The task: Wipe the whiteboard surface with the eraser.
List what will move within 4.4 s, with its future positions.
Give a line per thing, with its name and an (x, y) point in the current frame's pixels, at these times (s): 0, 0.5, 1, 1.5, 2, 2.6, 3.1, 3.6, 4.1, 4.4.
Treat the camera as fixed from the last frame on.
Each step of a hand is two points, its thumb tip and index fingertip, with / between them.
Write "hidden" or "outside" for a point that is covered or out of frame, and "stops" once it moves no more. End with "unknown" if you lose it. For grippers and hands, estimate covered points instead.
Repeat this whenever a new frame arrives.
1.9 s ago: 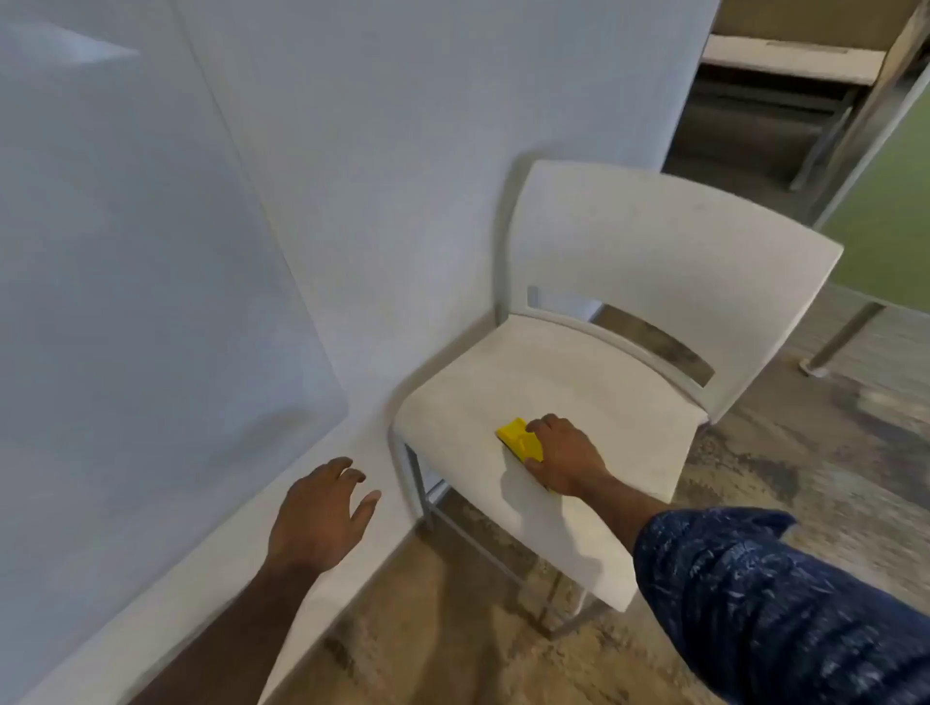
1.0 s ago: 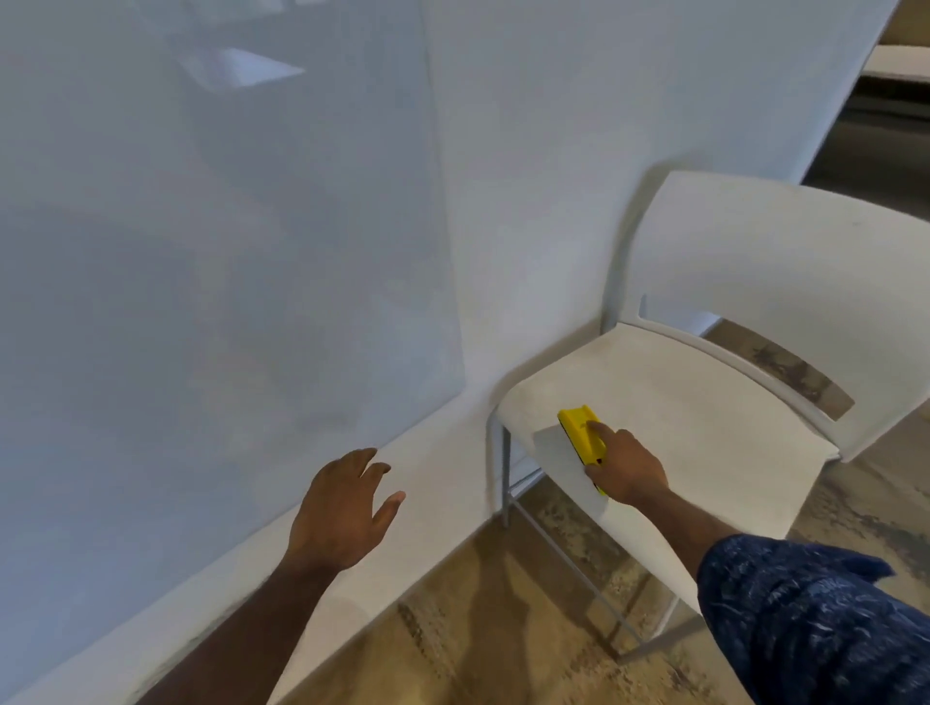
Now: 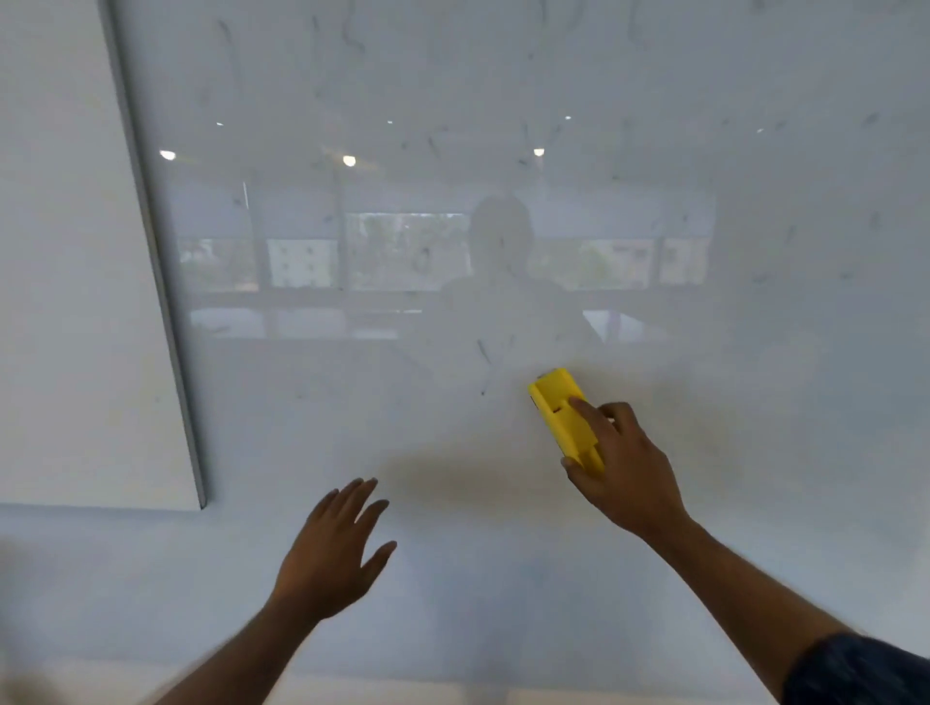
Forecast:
yellow whiteboard eraser: (567, 419) (439, 262) (391, 88) (291, 5) outside (197, 6) (225, 65) (234, 90) (245, 134) (251, 238)
left hand: (393, 534)/(375, 523) (279, 377)/(272, 355) (248, 291)/(237, 250) (224, 260)/(203, 209) (226, 263)/(193, 203) (224, 266)/(192, 207) (227, 280)/(196, 223) (235, 321)/(203, 266) (240, 335)/(203, 278) (234, 332)/(205, 272)
right hand: (564, 468)/(575, 406) (443, 308)/(447, 246) (397, 141)/(390, 68) (302, 62)/outside (239, 25)/outside (235, 58)/outside (261, 103)/(215, 40) (273, 127)/(225, 72) (282, 171)/(235, 120) (287, 265)/(240, 227)

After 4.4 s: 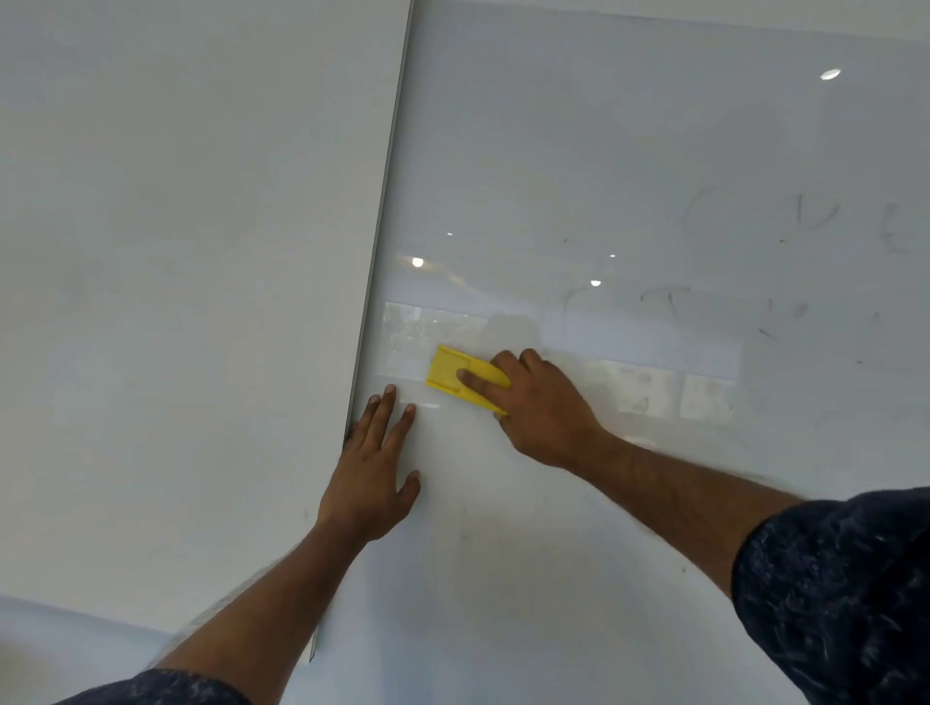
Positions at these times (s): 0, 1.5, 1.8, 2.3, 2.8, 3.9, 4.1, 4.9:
yellow whiteboard eraser: (471, 379) (492, 391) (481, 509) (484, 569) (531, 499) (592, 330) (591, 346) (587, 284)
left hand: (416, 471)/(406, 403) (411, 480)/(403, 416) (414, 481)/(407, 416) (413, 482)/(402, 415) (449, 484)/(443, 416) (503, 409)/(491, 347) stops
right hand: (503, 413)/(468, 368) (515, 433)/(489, 381) (523, 529)/(476, 501) (532, 588)/(480, 565) (568, 536)/(529, 496) (608, 374)/(588, 318) (625, 376)/(589, 332) (606, 321)/(585, 268)

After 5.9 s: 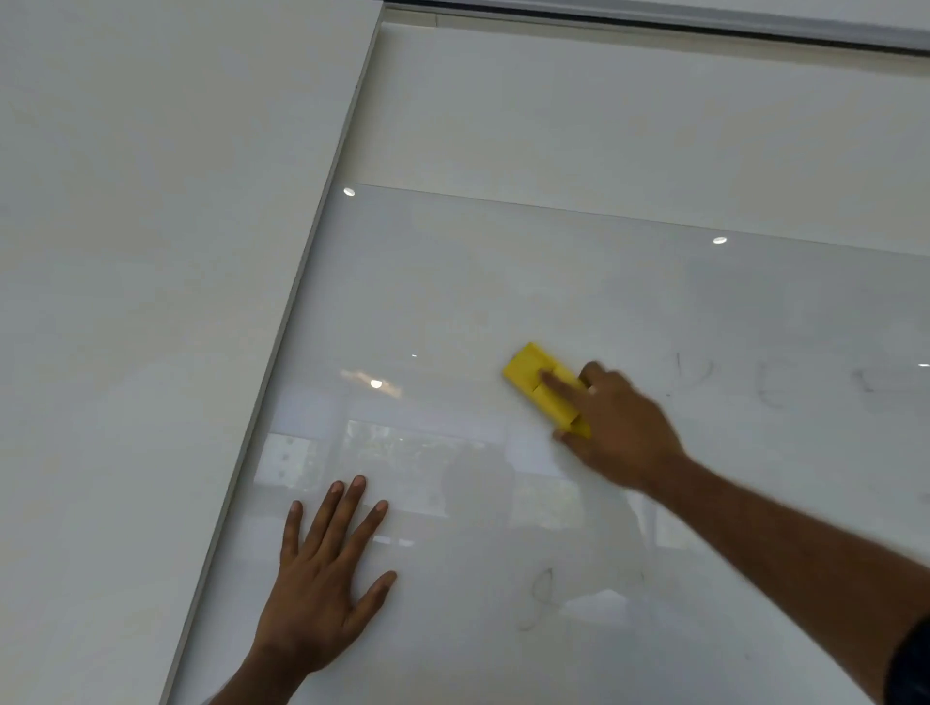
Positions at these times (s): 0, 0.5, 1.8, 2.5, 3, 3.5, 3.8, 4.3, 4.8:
yellow whiteboard eraser: (548, 388) (579, 423) (605, 403) (614, 432) (637, 441) (627, 499) (541, 615) (535, 669) outside
left hand: (388, 571)/(381, 503) (396, 570)/(387, 504) (470, 511)/(464, 453) (459, 532)/(443, 459) (459, 539)/(446, 466) (464, 544)/(451, 468) (461, 536)/(448, 463) (456, 528)/(444, 455) (460, 540)/(448, 469)
right hand: (555, 430)/(545, 367) (585, 472)/(575, 407) (626, 441)/(606, 382) (619, 476)/(614, 414) (643, 488)/(641, 423) (635, 551)/(632, 484) (577, 668)/(537, 602) (581, 702)/(535, 642) outside

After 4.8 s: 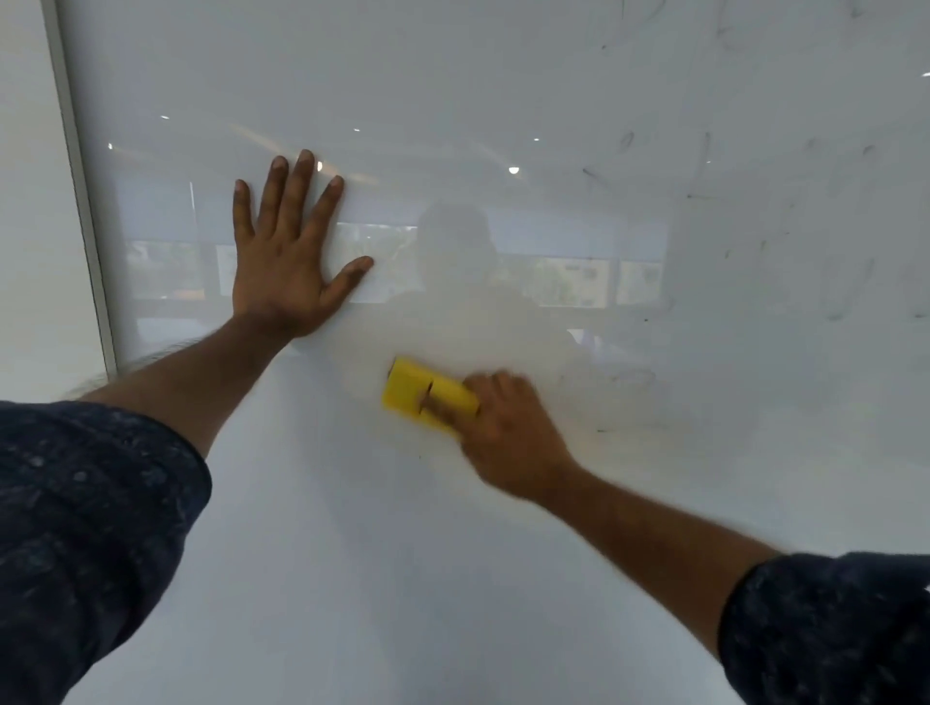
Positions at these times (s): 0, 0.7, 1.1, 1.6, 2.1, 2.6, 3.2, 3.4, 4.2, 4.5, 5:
yellow whiteboard eraser: (430, 395) (484, 315) (526, 234) (592, 165) (608, 108) (641, 27) outside (639, 22) (790, 83) (701, 144) (683, 202)
left hand: (360, 252)/(330, 175) (357, 263)/(326, 186) (358, 260)/(330, 185) (355, 254)/(325, 182) (396, 252)/(378, 182) (486, 199)/(480, 135) (515, 179)/(506, 118) (513, 167)/(498, 121) (525, 172)/(511, 117) (522, 179)/(512, 122) (528, 185)/(517, 126)
right hand: (467, 428)/(427, 386) (517, 350)/(482, 295) (543, 281)/(525, 216) (601, 215)/(601, 139) (621, 160)/(618, 77) (642, 84)/outside (716, 20)/outside (626, 83)/outside (759, 136)/(815, 52) (705, 195)/(714, 119) (682, 251)/(699, 181)

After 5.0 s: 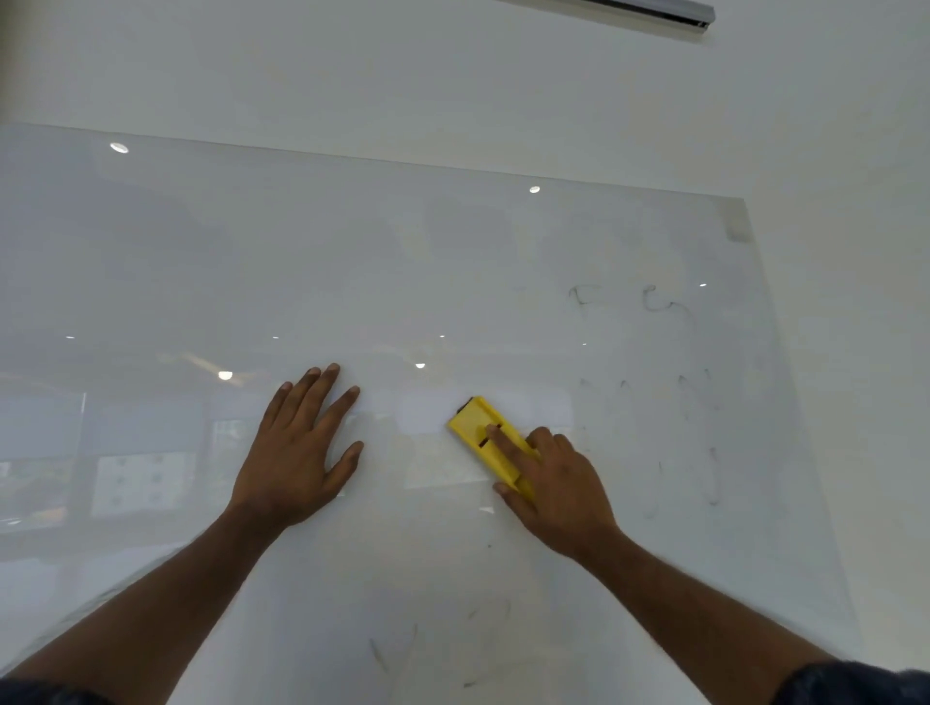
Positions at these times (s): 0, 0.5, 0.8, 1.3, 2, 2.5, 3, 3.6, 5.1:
yellow whiteboard eraser: (491, 442) (502, 416) (532, 392) (516, 356) (546, 287) (576, 311) (620, 309) (689, 303) (679, 390)
left hand: (356, 443)/(350, 392) (344, 463)/(343, 410) (358, 447)/(347, 409) (380, 430)/(367, 384) (399, 410)/(380, 366) (420, 407)/(405, 356) (422, 408)/(407, 355) (426, 411)/(413, 356) (414, 440)/(401, 379)
right hand: (499, 483)/(499, 426) (514, 453)/(508, 399) (535, 435)/(535, 377) (526, 392)/(524, 337) (548, 317)/(557, 268) (578, 343)/(586, 292) (625, 342)/(631, 292) (674, 318)/(702, 282) (655, 412)/(687, 372)

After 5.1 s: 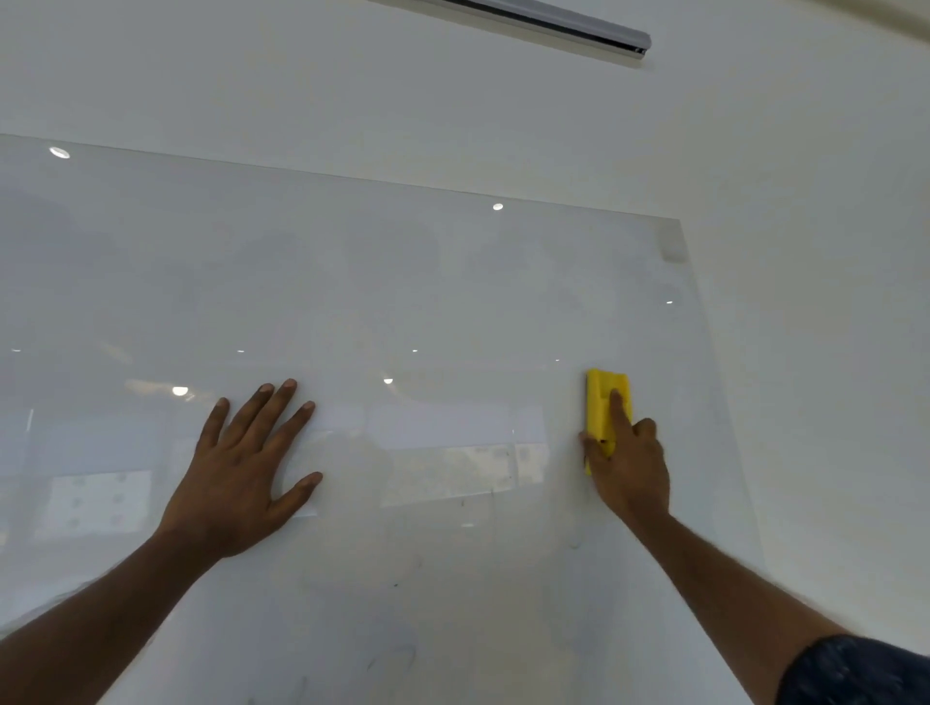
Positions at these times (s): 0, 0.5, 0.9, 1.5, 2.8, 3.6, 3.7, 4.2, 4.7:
yellow whiteboard eraser: (607, 413) (558, 441) (543, 443) (441, 513) (380, 539) (320, 661) outside outside (273, 686)
left hand: (313, 472)/(307, 404) (270, 509)/(276, 437) (256, 520)/(261, 445) (237, 538)/(241, 462) (171, 598)/(193, 512) (150, 622)/(170, 532) (147, 624)/(168, 534) (148, 627)/(166, 536) (132, 639)/(155, 546)
right hand: (584, 436)/(617, 394) (537, 468)/(568, 418) (525, 470)/(555, 419) (432, 561)/(449, 495) (378, 591)/(387, 519) outside/(328, 641) outside/(293, 693) outside outside/(283, 665)

